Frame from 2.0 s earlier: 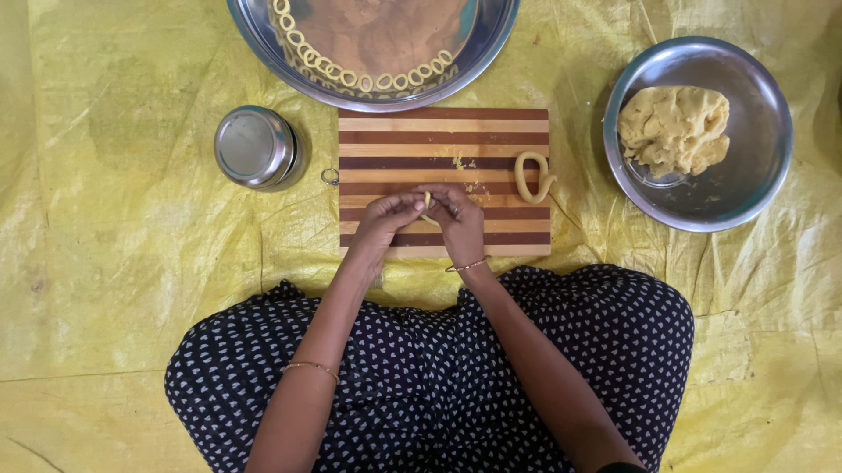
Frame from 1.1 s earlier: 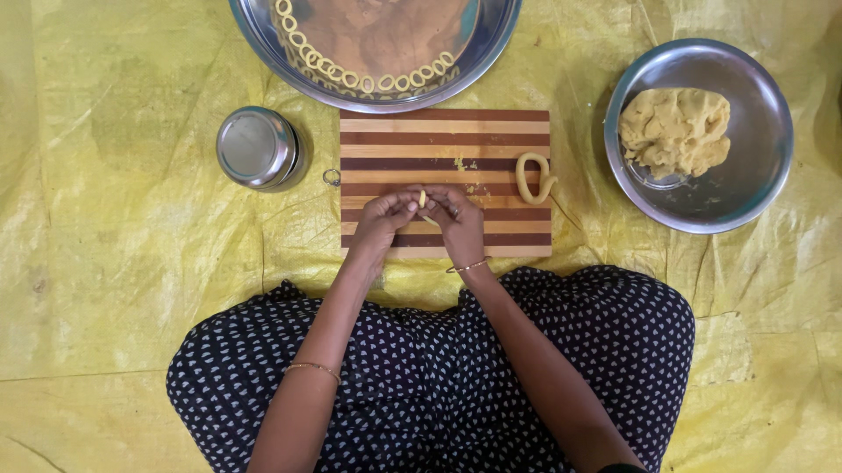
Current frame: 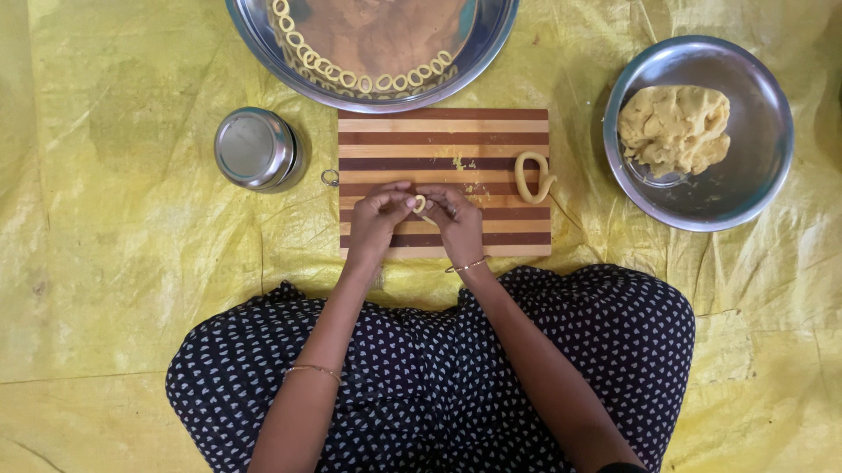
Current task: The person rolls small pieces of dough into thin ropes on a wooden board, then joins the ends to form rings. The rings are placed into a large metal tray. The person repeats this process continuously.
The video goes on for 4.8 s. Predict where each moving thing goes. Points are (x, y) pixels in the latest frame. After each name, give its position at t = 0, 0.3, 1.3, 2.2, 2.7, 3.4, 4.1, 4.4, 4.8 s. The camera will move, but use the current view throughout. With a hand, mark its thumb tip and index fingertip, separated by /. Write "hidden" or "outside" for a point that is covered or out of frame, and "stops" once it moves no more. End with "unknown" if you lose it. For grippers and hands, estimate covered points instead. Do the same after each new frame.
small dough ring: (418, 204) (417, 200) (417, 199) hidden hidden (446, 50) (448, 42) stops
left hand: (416, 203)/(418, 200) (415, 201)/(419, 198) (413, 213)/(411, 205) (393, 207)/(394, 201) (392, 206)/(396, 202) (394, 203)/(397, 198) (388, 198)/(392, 189) stops
right hand: (426, 204)/(421, 189) (429, 203)/(420, 190) (427, 204)/(424, 189) (452, 36)/(440, 36) (451, 43)/(438, 39) (452, 45)/(452, 39) (455, 92)/(445, 72) (437, 238)/(437, 220) (438, 232)/(439, 216)

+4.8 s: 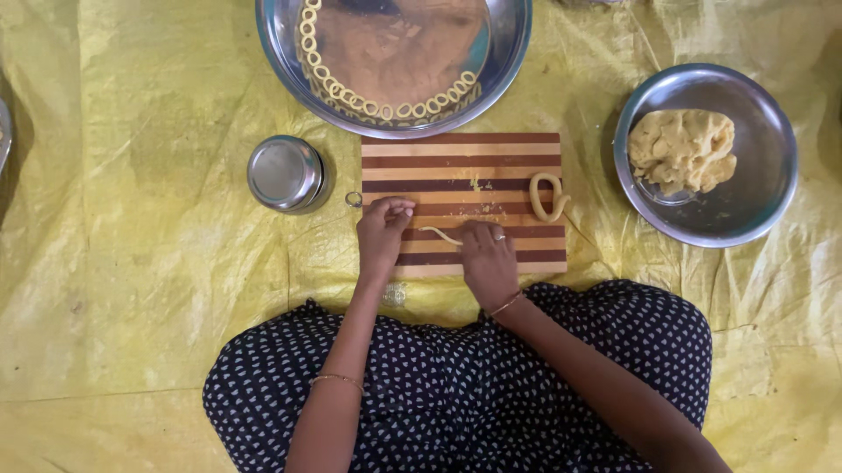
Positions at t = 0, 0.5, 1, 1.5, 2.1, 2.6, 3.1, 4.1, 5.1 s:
thin dough rope: (455, 242) (458, 221) (458, 221) (450, 196) (446, 218) (444, 223) (446, 228) (450, 240) (471, 217)
left hand: (411, 210)/(411, 204) (410, 211)/(410, 206) (412, 212)/(413, 206) (411, 210)/(412, 204) (412, 209)/(414, 204) (412, 207)/(414, 202) (410, 205)/(415, 200) (410, 203)/(411, 200) (442, 234)/(452, 233)
right hand: (461, 248)/(461, 233) (478, 220)/(475, 213) (458, 196)/(473, 164) (432, 147)/(454, 113) (434, 186)/(450, 146) (433, 188)/(448, 149) (406, 207)/(414, 160) (472, 247)/(468, 231) (477, 216)/(471, 206)

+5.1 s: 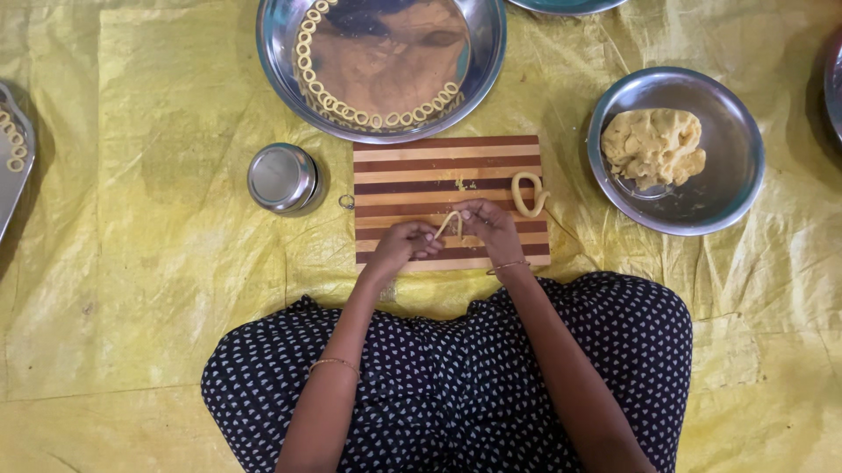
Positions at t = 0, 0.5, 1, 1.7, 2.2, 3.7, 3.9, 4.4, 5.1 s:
thin dough rope: (454, 214) (440, 221) (435, 229) (438, 230) (441, 232) (422, 233) (422, 235) (424, 238) (433, 245)
small dough ring: hidden hidden (428, 223) (433, 222) (437, 224) (412, 214) (412, 214) (411, 215) (423, 224)
left hand: (430, 236)/(441, 235) (420, 225)/(423, 223) (428, 232)/(429, 225) (432, 233)/(437, 225) (435, 230)/(439, 224) (412, 215)/(414, 210) (411, 213)/(415, 209) (412, 214)/(415, 211) (422, 225)/(424, 230)
right hand: (461, 216)/(455, 207) (450, 226)/(445, 214) (438, 237)/(440, 210) (443, 232)/(448, 208) (446, 229)/(450, 208) (435, 245)/(422, 233) (435, 245)/(422, 235) (435, 244)/(422, 234) (431, 234)/(426, 211)

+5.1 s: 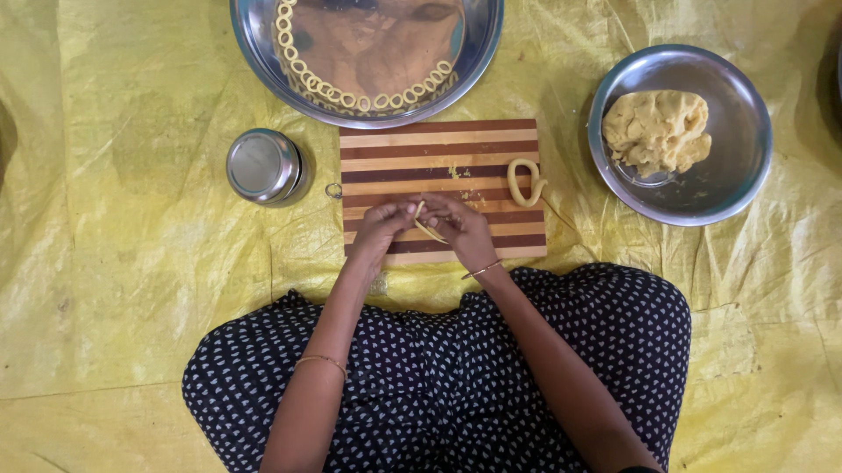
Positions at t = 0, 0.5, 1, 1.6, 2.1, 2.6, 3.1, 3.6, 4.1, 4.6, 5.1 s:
small dough ring: (418, 209) (425, 207) (423, 208) (424, 212) (423, 214) (449, 127) (451, 98) (453, 73) (454, 51) (452, 46) (453, 44)
left hand: (417, 210)/(419, 214) (421, 216)/(421, 208) (420, 213)/(421, 209) (421, 216)/(419, 212) (418, 210)/(420, 210) (406, 203)/(409, 198) (408, 202)/(411, 201) (410, 201)/(414, 202) (411, 196)/(416, 197) (410, 196)/(414, 196) (404, 190)/(408, 188)
right hand: (426, 221)/(421, 196) (432, 218)/(428, 200) (432, 218)/(429, 203) (431, 218)/(430, 206) (432, 219)/(431, 206) (472, 136)/(465, 130) (462, 37)/(451, 45) (461, 61)/(454, 54) (464, 65)/(457, 50) (460, 51)/(451, 33) (438, 226)/(436, 216)

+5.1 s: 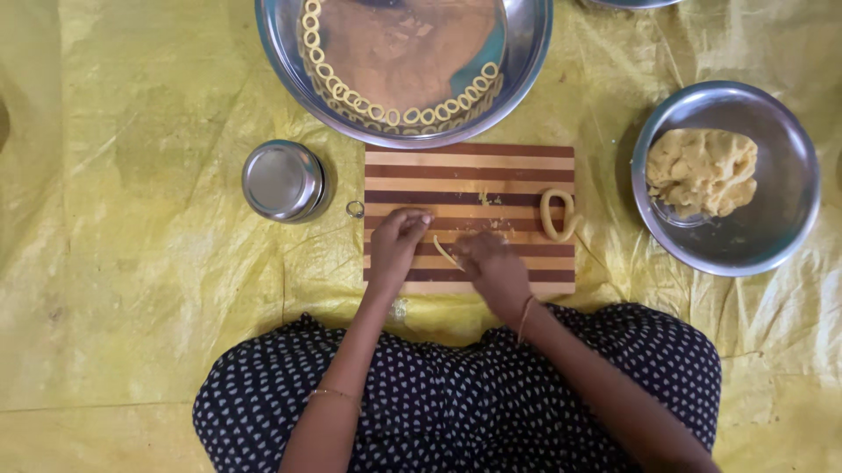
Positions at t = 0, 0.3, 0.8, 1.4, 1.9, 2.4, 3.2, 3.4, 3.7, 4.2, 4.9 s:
thin dough rope: (446, 254) (446, 255) (452, 248) (473, 250) stops
left hand: (427, 219)/(430, 216) (428, 222)/(430, 219) (433, 225)/(431, 223) (416, 231)/(417, 226) (415, 228)/(414, 223) (411, 235)/(411, 231) (409, 253)/(408, 248) (409, 253)/(409, 248) (421, 254)/(420, 250) (613, 399)/(619, 357) (387, 219)/(387, 214)
right hand: (461, 259)/(460, 248) (458, 262)/(455, 253) (468, 255)/(466, 249) (585, 218)/(593, 200) (568, 214)/(575, 207) (554, 234)/(559, 228) (565, 248)/(561, 240) (568, 248)/(575, 245) (553, 242)/(553, 238) (543, 165)/(537, 150) (463, 239)/(468, 225)

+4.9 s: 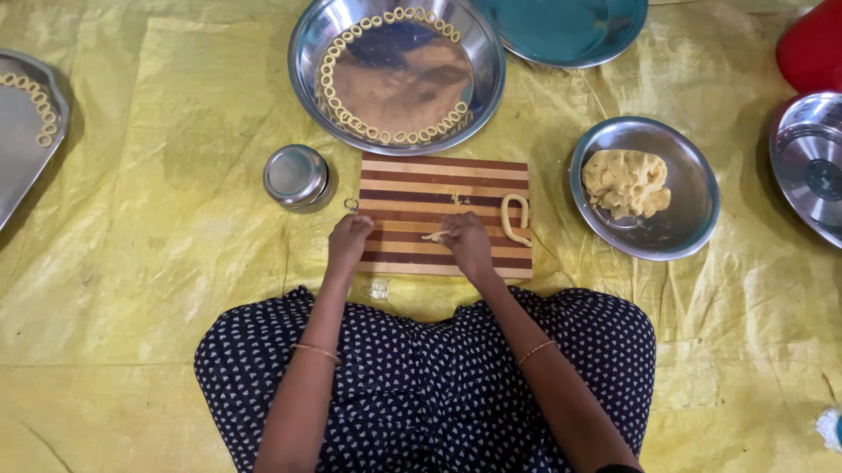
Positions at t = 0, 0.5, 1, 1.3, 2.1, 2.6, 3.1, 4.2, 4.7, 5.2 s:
thin dough rope: (437, 235) (440, 235) (439, 228) (435, 228) (442, 233) (443, 234) hidden hidden hidden (438, 201)
left hand: (373, 221)/(374, 219) (391, 218)/(390, 216) (393, 217)/(392, 216) (391, 215)/(391, 215) (389, 218)/(390, 217) (394, 218)/(394, 218) (411, 250)/(388, 208) (405, 274)/(383, 221) stops
right hand: (436, 237)/(439, 224) (451, 233)/(453, 228) (458, 230)/(457, 222) (450, 232)/(444, 223) (449, 233)/(449, 226) (458, 233)/(457, 225) (428, 228)/(450, 208) (422, 238)/(445, 208) (435, 183)/(460, 163) (434, 161)/(463, 139)

